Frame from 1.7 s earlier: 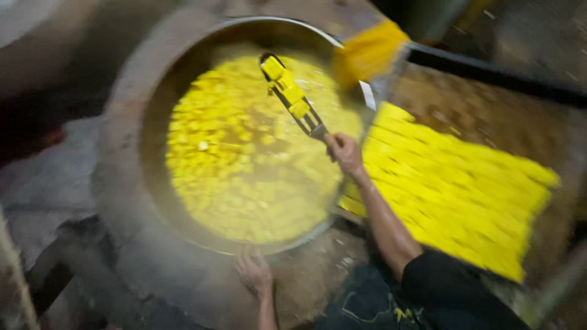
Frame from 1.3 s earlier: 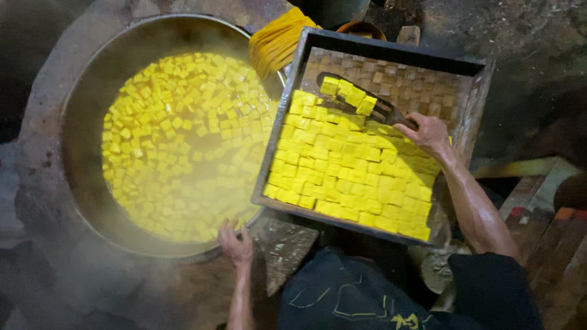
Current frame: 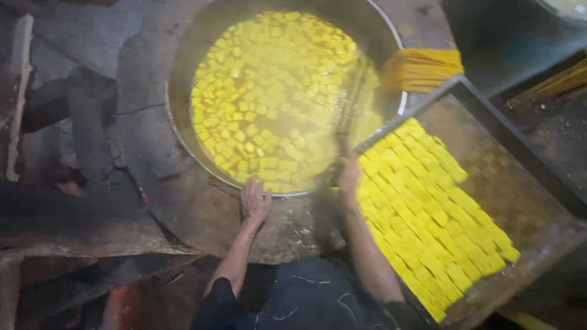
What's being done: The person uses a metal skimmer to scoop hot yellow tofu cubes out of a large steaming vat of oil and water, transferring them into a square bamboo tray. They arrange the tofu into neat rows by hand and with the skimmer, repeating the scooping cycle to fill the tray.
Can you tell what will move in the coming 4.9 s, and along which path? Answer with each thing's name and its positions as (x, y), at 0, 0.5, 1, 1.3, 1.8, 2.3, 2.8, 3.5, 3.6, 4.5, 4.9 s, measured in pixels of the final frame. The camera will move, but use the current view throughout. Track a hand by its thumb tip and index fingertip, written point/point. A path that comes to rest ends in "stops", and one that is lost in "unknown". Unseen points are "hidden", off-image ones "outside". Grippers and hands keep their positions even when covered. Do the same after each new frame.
metal slotted skimmer: (349, 115) (284, 153) (282, 121) (281, 106) (291, 113) (298, 131) (311, 72) (496, 206) (510, 206) (538, 247) (532, 229)
scoop of yellow tofu cubes: hidden hidden hidden (282, 88) (291, 95) (298, 118) (311, 56) (495, 189) (475, 195) (480, 203) (481, 202)
left hand: (271, 187)/(263, 176) (277, 200)/(268, 188) (281, 204)/(272, 193) (283, 208)/(276, 200) (278, 202)/(271, 194) (276, 203)/(271, 194) (271, 197)/(266, 189) (309, 185)/(307, 176) (334, 187)/(332, 175) (465, 194)/(474, 188) (446, 220)/(466, 217)
right hand: (342, 156)/(339, 159) (286, 169)/(287, 182) (277, 123)/(285, 127) (281, 114)/(286, 120) (291, 130)/(294, 136) (297, 137)/(301, 149) (313, 102)/(313, 107) (516, 243)/(518, 245) (518, 246)/(530, 250) (546, 295)/(561, 302) (547, 281)/(561, 286)

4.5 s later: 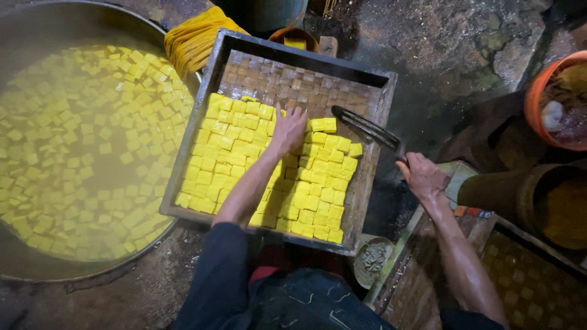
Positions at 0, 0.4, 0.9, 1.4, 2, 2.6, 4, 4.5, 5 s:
metal slotted skimmer: (371, 130) (359, 120) (211, 136) (130, 181) (63, 139) (369, 137) (401, 148) (157, 152) (149, 162)
scoop of yellow tofu cubes: hidden hidden hidden hidden (38, 116) (353, 112) (363, 130) hidden hidden
left hand: (300, 126)/(305, 116) (300, 159)/(312, 145) (129, 241)/(109, 236) (147, 246)/(129, 244) (159, 245)/(144, 244) (147, 219)/(135, 213) (301, 166)/(306, 150) (146, 230)/(131, 228) (161, 232)/(148, 229)
right hand: (397, 163)/(407, 160) (390, 152)/(399, 149) (232, 167)/(239, 173) (137, 189)/(151, 200) (103, 161)/(111, 162) (394, 168)/(403, 167) (434, 176)/(446, 179) (205, 181)/(208, 184) (149, 166)/(166, 166)

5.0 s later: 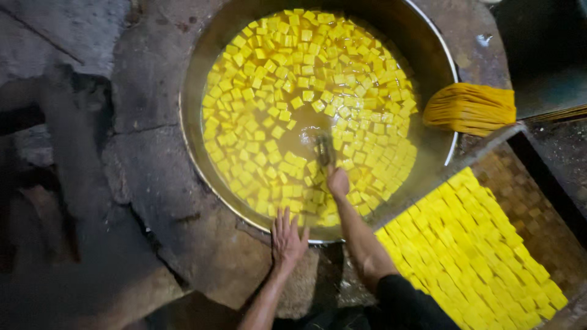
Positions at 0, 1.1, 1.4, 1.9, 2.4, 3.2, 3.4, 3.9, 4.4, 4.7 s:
metal slotted skimmer: (327, 154) (331, 142) (313, 183) (337, 145) (435, 149) (505, 193) (506, 209) (529, 208) (519, 228) (491, 164)
scoop of yellow tofu cubes: hidden (332, 134) (320, 175) (351, 129) (475, 144) (552, 222) (552, 222) (528, 205) (496, 188) hidden
left hand: (307, 228)/(296, 214) (306, 231)/(297, 224) (300, 228)/(295, 220) (299, 229)/(295, 223) (293, 222)/(289, 214) (389, 227)/(390, 217) (452, 205)/(454, 193) (498, 176)/(515, 165) (450, 202)/(467, 187) (307, 213)/(300, 196)
right hand: (327, 158)/(334, 166) (327, 171)/(329, 173) (314, 200)/(311, 211) (328, 160)/(329, 166) (441, 194)/(434, 195) (512, 235)/(522, 235) (522, 256)/(532, 256) (538, 244)/(548, 244) (522, 263)/(532, 260) (466, 224)/(455, 223)

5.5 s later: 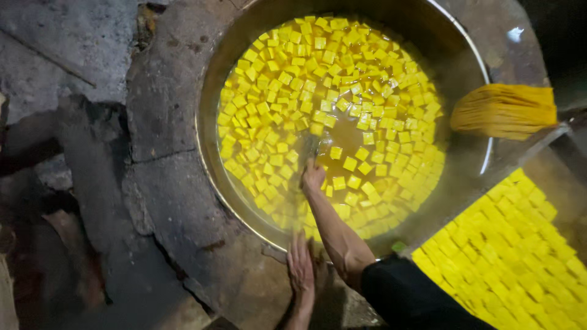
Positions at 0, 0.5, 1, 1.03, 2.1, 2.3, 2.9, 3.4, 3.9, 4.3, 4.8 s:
metal slotted skimmer: (313, 147) (346, 151) (363, 158) (363, 155) outside outside (584, 246) (403, 164) (338, 157) (324, 106) (537, 215)
scoop of yellow tofu cubes: (319, 124) (349, 138) (365, 146) (365, 141) outside outside (563, 238) hidden hidden hidden hidden
scoop of yellow tofu cubes: hidden hidden hidden hidden hidden hidden hidden hidden hidden (323, 84) (540, 178)
left hand: (317, 250)/(309, 233) (324, 252)/(313, 239) (322, 252)/(310, 240) (321, 251)/(310, 240) (437, 271)/(434, 250) (433, 271)/(428, 246) (435, 267)/(431, 244) (324, 242)/(304, 225) (317, 251)/(294, 234) (316, 253)/(296, 237) (309, 245)/(293, 231)
right hand: (309, 153)/(309, 164) (341, 184)/(342, 185) (361, 167)/(363, 169) (361, 160)/(364, 165) outside outside outside (418, 219)/(410, 221) (337, 162)/(340, 162) (330, 137)/(327, 142) (554, 268)/(545, 266)

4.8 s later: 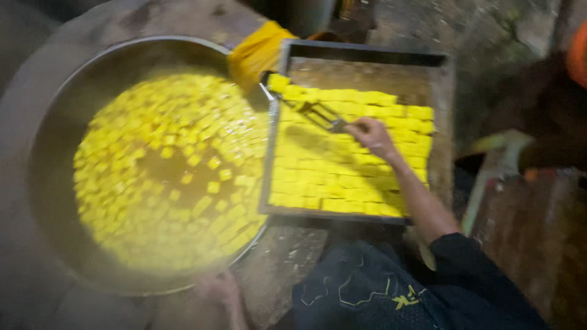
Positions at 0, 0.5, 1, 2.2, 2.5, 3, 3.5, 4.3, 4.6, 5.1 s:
metal slotted skimmer: (312, 109) (440, 97) (463, 110) (207, 138) (206, 213) (155, 176) (200, 184) (249, 74) (338, 72) (330, 67)
scoop of yellow tofu cubes: (287, 89) (411, 95) (417, 101) hidden hidden hidden hidden hidden hidden hidden
scoop of yellow tofu cubes: hidden hidden hidden hidden hidden (144, 166) (196, 180) (235, 61) (326, 62) (310, 79)
left hand: (223, 260)/(203, 263) (257, 202)/(247, 197) (403, 96)/(406, 76) (205, 257)/(192, 255) (219, 254)/(203, 253) (233, 255)/(219, 254) (233, 253)/(220, 253) (279, 208)/(264, 199) (311, 188)/(294, 178) (301, 189)/(284, 181)
right hand: (348, 130)/(351, 132) (471, 118)/(483, 115) (489, 152)/(492, 154) (258, 171)/(261, 177) (222, 222)/(236, 227) (169, 191)/(181, 193) (208, 196)/(218, 197) (274, 101)/(279, 99) (368, 86)/(376, 80) (357, 86)/(363, 79)

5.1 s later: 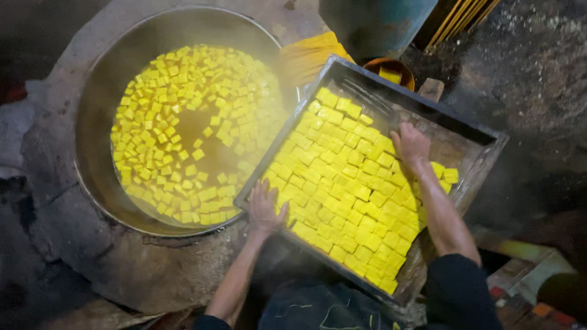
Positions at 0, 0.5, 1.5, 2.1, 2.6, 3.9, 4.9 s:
metal slotted skimmer: (369, 103) (383, 123) (173, 172) (170, 186) (201, 165) (220, 154) (370, 134)
scoop of yellow tofu cubes: hidden hidden hidden hidden hidden (217, 147) (363, 123)
left hand: (287, 204)/(275, 189) (288, 201)/(276, 186) (190, 227)/(169, 220) (201, 232)/(187, 226) (204, 234)/(189, 225) (204, 236)/(188, 227) (262, 213)/(252, 199)
right hand: (387, 132)/(397, 128) (408, 156)/(416, 148) (198, 189)/(208, 196) (181, 194)/(193, 195) (215, 183)/(224, 189) (216, 163)/(225, 171) (391, 168)/(402, 168)

